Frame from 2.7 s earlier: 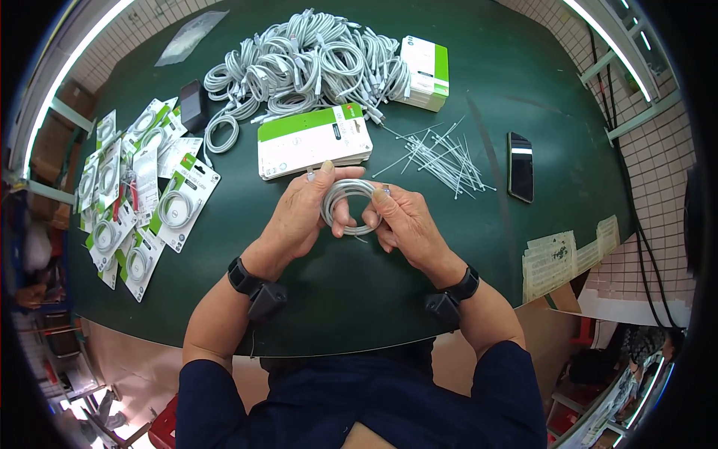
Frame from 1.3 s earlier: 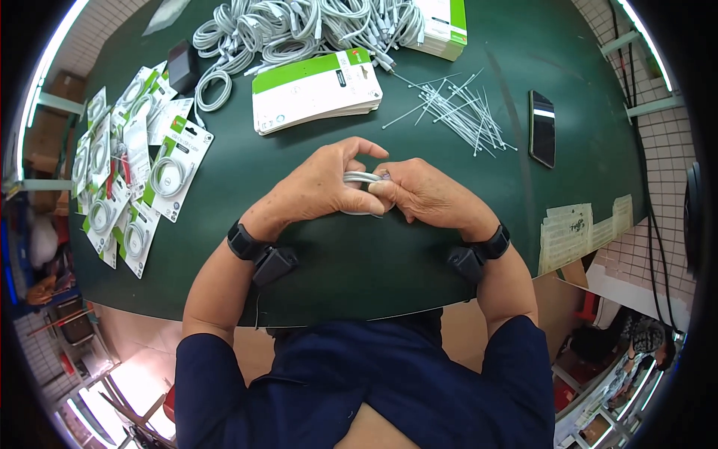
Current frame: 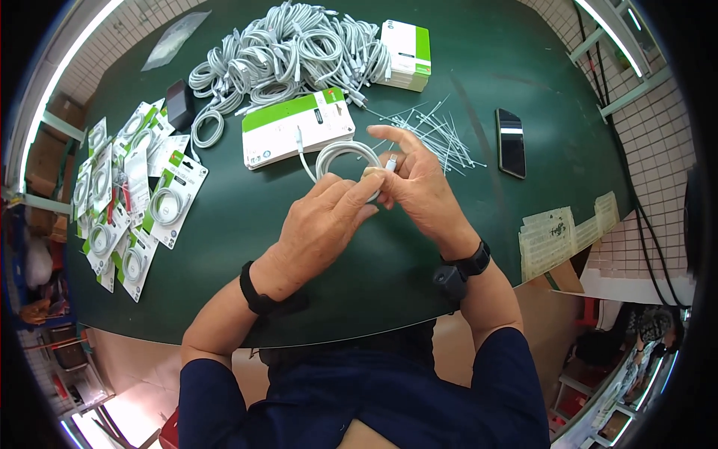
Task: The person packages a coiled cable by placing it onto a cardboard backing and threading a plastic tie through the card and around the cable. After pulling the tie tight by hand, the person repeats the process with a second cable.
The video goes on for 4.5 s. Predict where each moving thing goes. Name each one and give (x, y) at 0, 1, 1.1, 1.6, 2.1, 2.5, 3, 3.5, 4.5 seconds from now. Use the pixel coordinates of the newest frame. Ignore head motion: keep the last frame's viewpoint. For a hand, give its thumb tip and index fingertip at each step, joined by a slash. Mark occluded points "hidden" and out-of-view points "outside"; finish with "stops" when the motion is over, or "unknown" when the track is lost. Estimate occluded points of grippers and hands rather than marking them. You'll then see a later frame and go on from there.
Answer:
coiled white USB cable: (349, 168) (348, 195) (345, 195) (356, 166) (378, 135) (386, 130) (341, 165) (351, 150) (342, 172)
green and white backing card: (297, 126) (297, 126) (297, 126) (297, 126) (302, 120) (299, 111) (336, 205) (323, 203) (338, 182)
left hand: (364, 212)/(373, 166) (343, 234)/(362, 225) (339, 233)/(357, 224) (340, 211)/(349, 193) (300, 158)/(289, 101) (286, 134)/(285, 109) (323, 219)/(328, 207) (331, 232)/(333, 223) (329, 207)/(344, 197)
right hand: (369, 160)/(367, 142) (365, 236)/(365, 219) (364, 234)/(364, 216) (368, 207)/(372, 193) (383, 172)/(388, 161) (390, 166)/(394, 156) (350, 197)/(352, 187) (349, 184)/(356, 177) (353, 212)/(355, 198)

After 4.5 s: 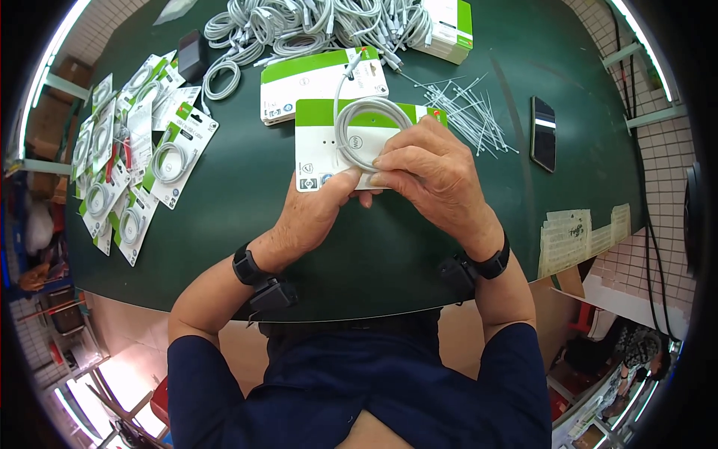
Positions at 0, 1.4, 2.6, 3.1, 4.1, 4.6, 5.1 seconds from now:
coiled white USB cable: (374, 134) (352, 153) (325, 131) (323, 123) (325, 142) (440, 280) (458, 352)
green and white backing card: (368, 144) (349, 165) (343, 136) (340, 130) (345, 146) (392, 240) (398, 278)
white plastic zip tie: hidden hidden hidden (444, 116) (462, 94) (442, 145) (435, 227)
left hand: (354, 171)/(370, 162) (350, 152)/(351, 147) (326, 132)/(323, 119) (319, 127)/(313, 113) (318, 150)/(315, 137) (365, 234)/(387, 211) (379, 285)/(410, 274)
right hand: (380, 180)/(386, 164) (359, 196)/(357, 174) (409, 142)/(407, 123) (450, 119)/(451, 113) (470, 99)/(471, 93) (453, 148)/(461, 142) (439, 231)/(450, 215)

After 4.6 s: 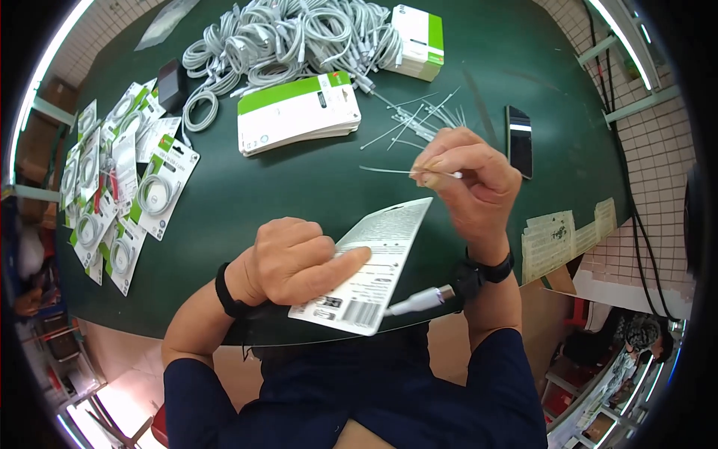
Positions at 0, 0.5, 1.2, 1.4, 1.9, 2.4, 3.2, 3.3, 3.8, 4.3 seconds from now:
coiled white USB cable: (417, 301) (439, 367) (438, 363) (438, 362) (437, 358) (438, 353) (341, 165) (329, 141) (348, 137) (339, 134)
green and white backing card: (366, 267) (379, 304) (378, 302) (378, 300) (375, 298) (378, 293) (352, 159) (345, 143) (360, 135) (352, 131)
white plastic zip tie: (411, 172) (403, 256) (387, 243) (382, 235) (381, 253) (386, 251) (338, 222) (337, 205) (356, 194) (347, 215)
left hand: (342, 260)/(361, 239) (359, 308)/(387, 297) (357, 305)/(389, 297) (355, 305)/(387, 293) (360, 294)/(386, 281) (359, 282)/(375, 267) (345, 189)/(342, 170) (332, 152)/(334, 140) (344, 148)/(345, 137) (335, 139)/(337, 129)
right hand: (422, 173)/(429, 167) (408, 259)/(418, 243) (385, 240)/(395, 227) (381, 234)/(388, 218) (374, 259)/(383, 248) (378, 260)/(389, 248) (436, 164)/(462, 138) (390, 197)/(404, 182) (362, 189)/(358, 186) (354, 202)/(351, 199)

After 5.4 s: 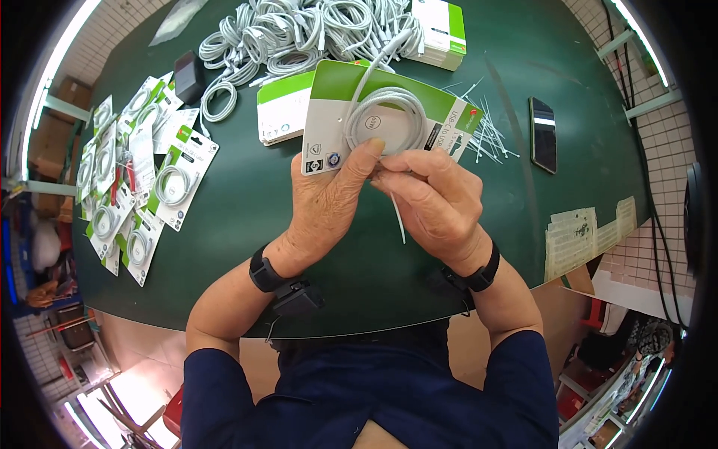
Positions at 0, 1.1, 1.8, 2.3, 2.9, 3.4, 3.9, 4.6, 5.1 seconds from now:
coiled white USB cable: (386, 125) (381, 123) (400, 141) (396, 138) (393, 134) (391, 130) (393, 132) (391, 142) (397, 135)
green and white backing card: (388, 123) (389, 124) (402, 137) (398, 133) (394, 124) (390, 122) (392, 124) (396, 139) (405, 130)
white plastic zip tie: (396, 209) (380, 220) (425, 143) (407, 165) (401, 191) (397, 188) (397, 188) (388, 179) (391, 173)
left hand: (374, 143)/(373, 124) (364, 136)/(362, 116) (385, 154)/(390, 138) (385, 154)/(389, 142) (379, 149)/(381, 130) (377, 147)/(381, 129) (380, 149)/(384, 131) (377, 161)/(384, 149) (380, 147)/(382, 123)
right hand: (383, 179)/(388, 172) (372, 199)/(376, 194) (409, 154)/(422, 142) (405, 171)/(392, 159) (404, 189)/(408, 186) (401, 183)/(408, 181) (404, 176)/(407, 174) (397, 174)/(390, 169) (509, 104)/(507, 96)

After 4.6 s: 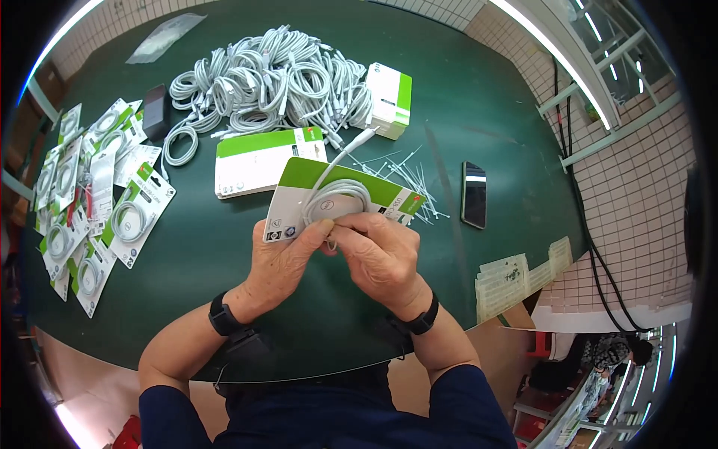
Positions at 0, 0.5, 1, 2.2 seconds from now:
coiled white USB cable: (337, 207) (342, 201) (352, 228) (332, 219)
green and white backing card: (341, 204) (350, 197) (361, 228) (344, 223)
white plastic zip tie: (332, 239) (335, 235) (335, 257) (325, 243)
left hand: (324, 223)/(330, 212) (328, 212)/(330, 189) (338, 238)/(339, 200) (330, 235)/(328, 212)
right hand: (340, 235)/(335, 231) (443, 172)/(442, 165) (378, 234)/(354, 220) (368, 203)/(363, 207)

